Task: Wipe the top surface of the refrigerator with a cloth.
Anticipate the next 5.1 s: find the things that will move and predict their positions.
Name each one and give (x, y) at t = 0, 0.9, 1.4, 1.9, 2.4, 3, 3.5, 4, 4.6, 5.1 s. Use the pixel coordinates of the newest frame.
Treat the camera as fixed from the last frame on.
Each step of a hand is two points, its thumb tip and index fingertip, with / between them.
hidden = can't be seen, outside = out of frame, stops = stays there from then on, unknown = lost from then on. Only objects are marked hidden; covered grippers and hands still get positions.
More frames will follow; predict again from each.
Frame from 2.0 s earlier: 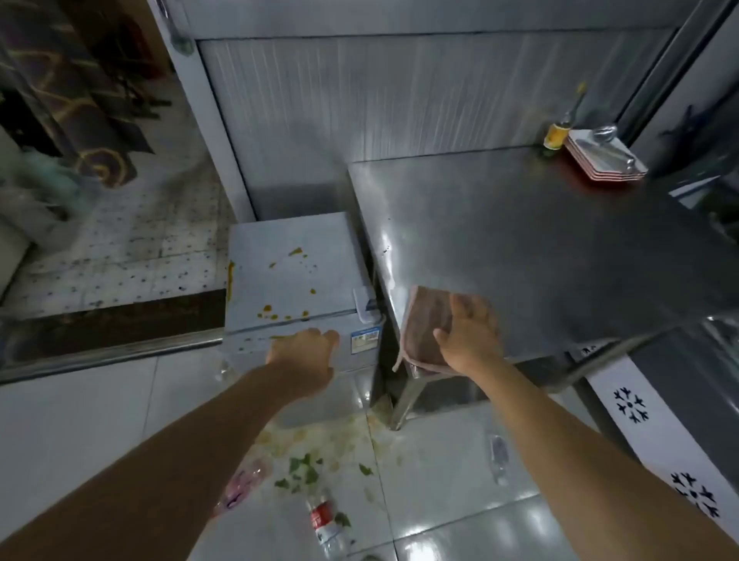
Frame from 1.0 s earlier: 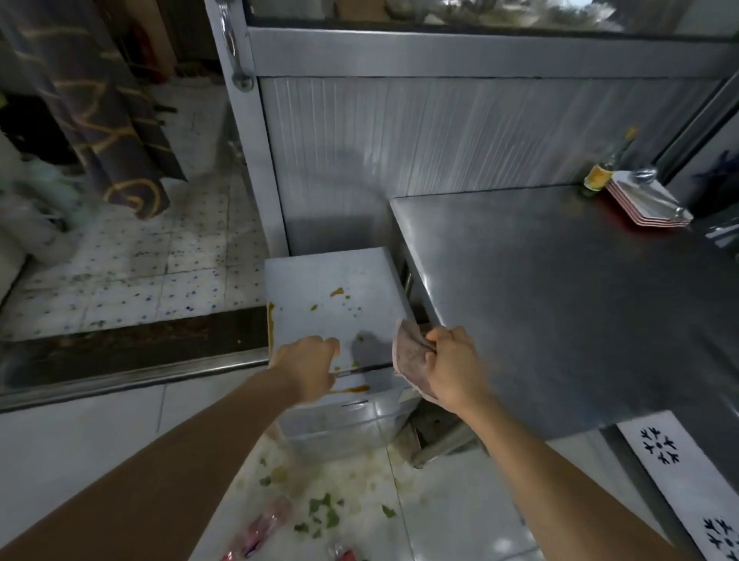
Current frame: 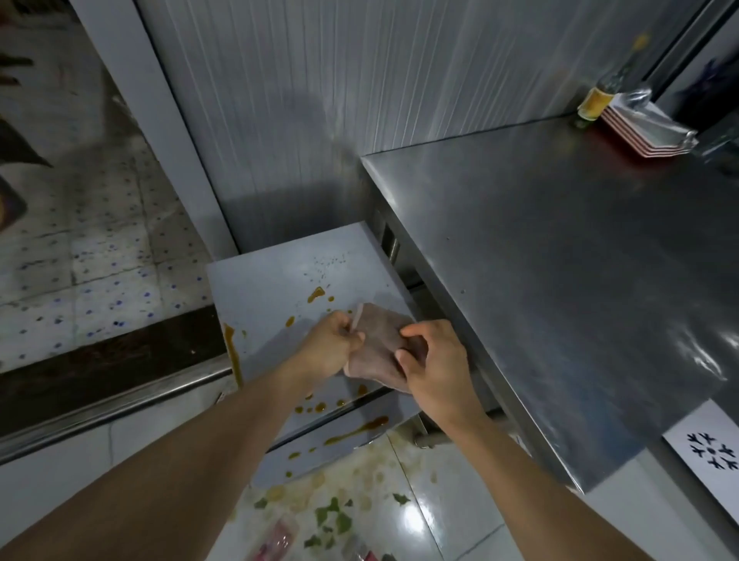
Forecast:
pinkish-brown cleaning cloth: (379, 345) (382, 315) (349, 263) (342, 249) (343, 248) (243, 290) (302, 270) (363, 283) (400, 345) (346, 349)
left hand: (360, 331)/(361, 332) (265, 286)/(280, 260) (272, 281)/(282, 258) (253, 290)/(256, 267) (230, 298)/(231, 278) (181, 319)/(188, 295) (211, 320)/(222, 291) (244, 324)/(258, 296) (240, 359)/(251, 330) (236, 373)/(245, 336)
right hand: (402, 349)/(403, 330) (359, 299)/(381, 275) (332, 256)/(338, 230) (321, 238)/(327, 223) (327, 237)/(333, 224) (203, 304)/(195, 269) (277, 268)/(283, 241) (343, 273)/(353, 248) (394, 332)/(403, 308) (319, 343)/(327, 310)

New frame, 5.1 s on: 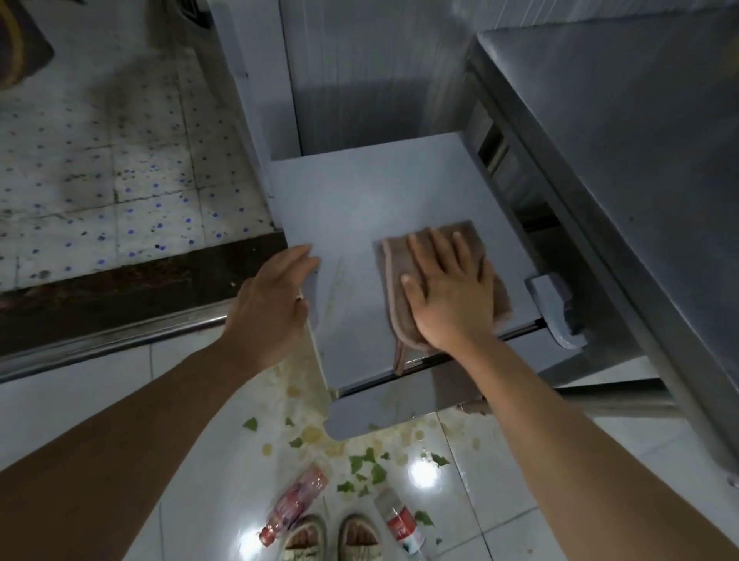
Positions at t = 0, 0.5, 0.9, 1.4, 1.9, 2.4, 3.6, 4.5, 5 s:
pinkish-brown cleaning cloth: (439, 285) (372, 253) (362, 356) (450, 355) (523, 313) (524, 325) (489, 361) (488, 386) (540, 346)
left hand: (302, 298)/(314, 253) (263, 322)/(268, 268) (303, 320)/(315, 270) (344, 342)/(368, 293) (375, 327)/(402, 285) (339, 363)/(365, 318) (317, 373)/(335, 321) (337, 389)/(345, 339) (562, 296)/(545, 310)
right hand: (407, 273)/(418, 233) (337, 244)/(355, 207) (336, 374)/(345, 321) (429, 360)/(443, 316) (517, 308)/(523, 271) (514, 327)/(525, 279) (493, 359)/(499, 340) (496, 380)/(491, 360) (570, 336)/(564, 269)

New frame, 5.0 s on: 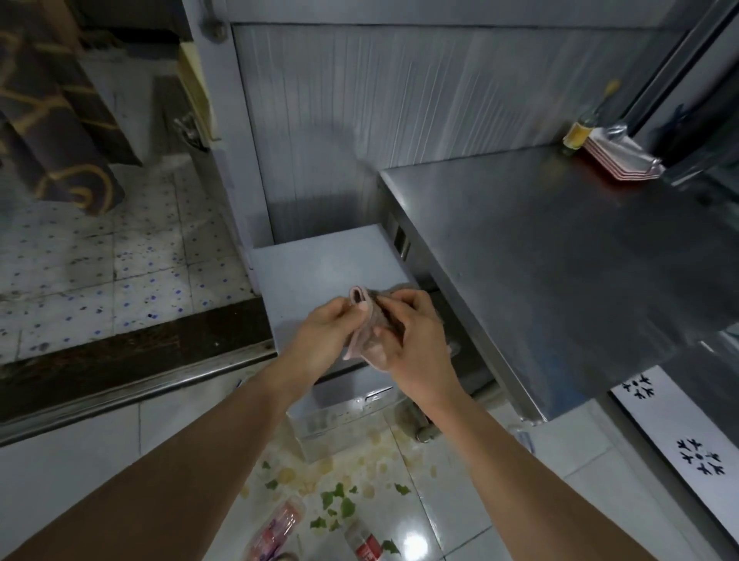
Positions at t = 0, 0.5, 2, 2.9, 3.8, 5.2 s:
pinkish-brown cleaning cloth: (366, 327) (337, 325) (400, 333) (413, 305) (373, 241) (253, 257)
left hand: (365, 305)/(370, 314) (323, 273)/(338, 267) (356, 317)/(364, 289) (342, 290)/(345, 270) (325, 278)/(318, 256) (241, 292)/(239, 271)
right hand: (376, 322)/(376, 297) (372, 317)/(376, 288) (407, 364)/(393, 322) (405, 319)/(423, 295) (366, 256)/(376, 229) (250, 272)/(244, 260)

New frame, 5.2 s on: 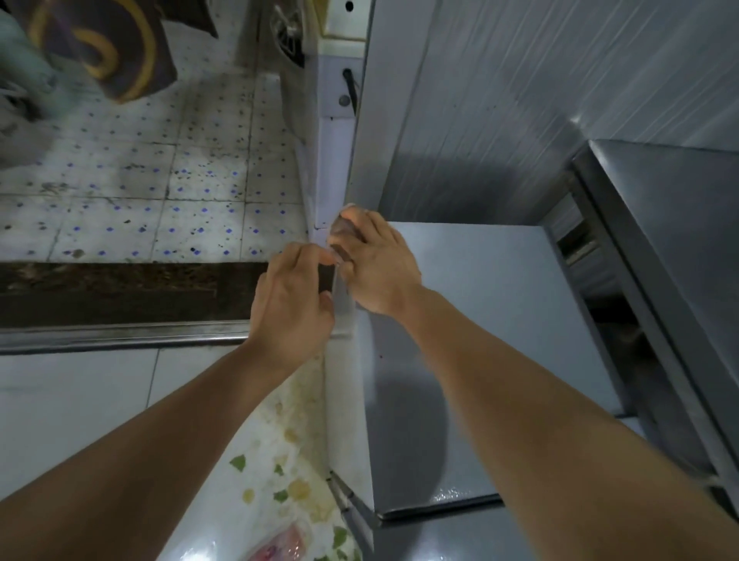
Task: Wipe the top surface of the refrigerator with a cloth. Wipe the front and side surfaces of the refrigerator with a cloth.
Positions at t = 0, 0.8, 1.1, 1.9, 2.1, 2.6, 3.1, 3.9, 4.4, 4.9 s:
pinkish-brown cleaning cloth: (348, 234) (513, 269) (472, 359) (515, 330) (419, 374) (365, 369) (588, 415) (483, 497) (608, 480) (651, 518)
left hand: (321, 294)/(326, 256) (357, 344)/(378, 299) (374, 371)/(390, 319) (380, 449)/(380, 349) (356, 462)/(353, 359) (321, 450)/(327, 373) (392, 532)/(424, 458) outside/(424, 538) outside/(448, 528) outside/(454, 524)
right hand: (338, 259)/(332, 234) (502, 291)/(526, 254) (483, 401)/(478, 350) (503, 356)/(528, 314) (414, 419)/(428, 363) (356, 428)/(359, 360) (577, 443)/(610, 395) (502, 550)/(495, 498) (593, 530)/(618, 479) (617, 548)/(656, 519)

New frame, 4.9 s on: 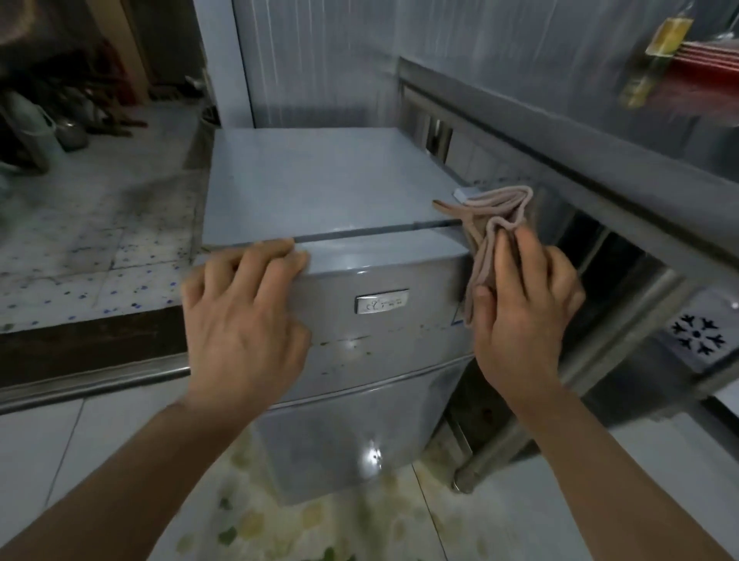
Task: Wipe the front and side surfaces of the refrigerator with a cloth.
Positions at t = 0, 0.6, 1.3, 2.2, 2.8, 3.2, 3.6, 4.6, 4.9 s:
pinkish-brown cleaning cloth: (493, 231) (495, 305) (369, 295) (241, 296) (248, 353) (349, 316) (396, 330) (416, 338) (417, 339)
left hand: (291, 321)/(294, 258) (230, 308)/(212, 241) (227, 334)/(217, 254) (157, 352)/(104, 317) (187, 373)/(188, 302) (230, 341)/(229, 268) (254, 324)/(244, 263) (251, 392)/(228, 338) (248, 391)/(226, 344)
right hand: (484, 282)/(501, 236) (472, 325)/(510, 299) (352, 320)/(360, 281) (233, 327)/(225, 283) (276, 370)/(235, 358) (347, 340)/(344, 316) (366, 342)/(380, 320) (394, 358)/(416, 330) (414, 361)/(425, 333)

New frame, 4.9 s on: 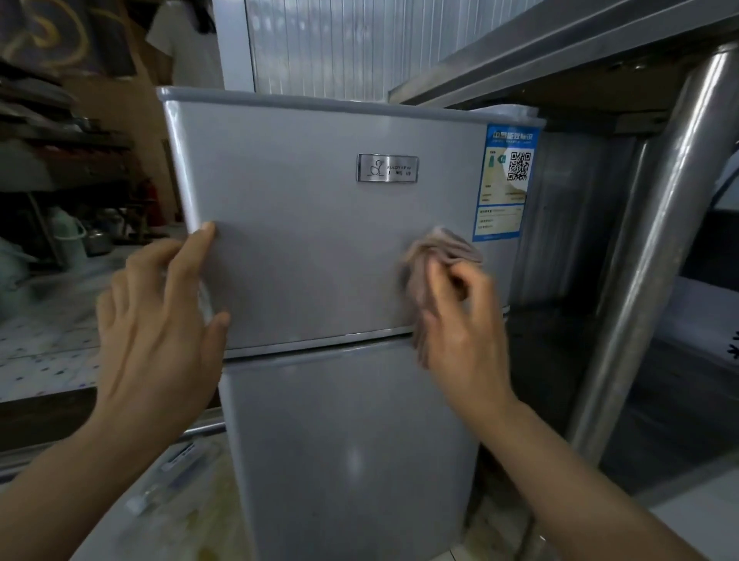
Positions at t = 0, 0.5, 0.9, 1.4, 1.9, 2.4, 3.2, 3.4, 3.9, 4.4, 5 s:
pinkish-brown cleaning cloth: (436, 272) (330, 316) (408, 314) (204, 211) (217, 361) (386, 324) (502, 334) (489, 386) (429, 413) (349, 404) (273, 462)
left hand: (223, 318)/(202, 230) (230, 355)/(208, 262) (225, 383)/(199, 293) (164, 393)/(120, 302) (156, 421)/(114, 341) (232, 386)/(215, 328) (243, 416)/(223, 385) (244, 424)/(232, 415) (246, 424)/(235, 419) (243, 464)/(235, 431) (221, 506)/(224, 441)
right hand: (436, 309)/(444, 256) (323, 354)/(315, 311) (389, 344)/(395, 321) (189, 222)/(194, 183) (217, 418)/(204, 402) (366, 359)/(359, 329) (496, 334)/(516, 297) (486, 389)/(507, 356) (417, 412)/(423, 385) (343, 432)/(315, 410) (286, 502)/(252, 483)

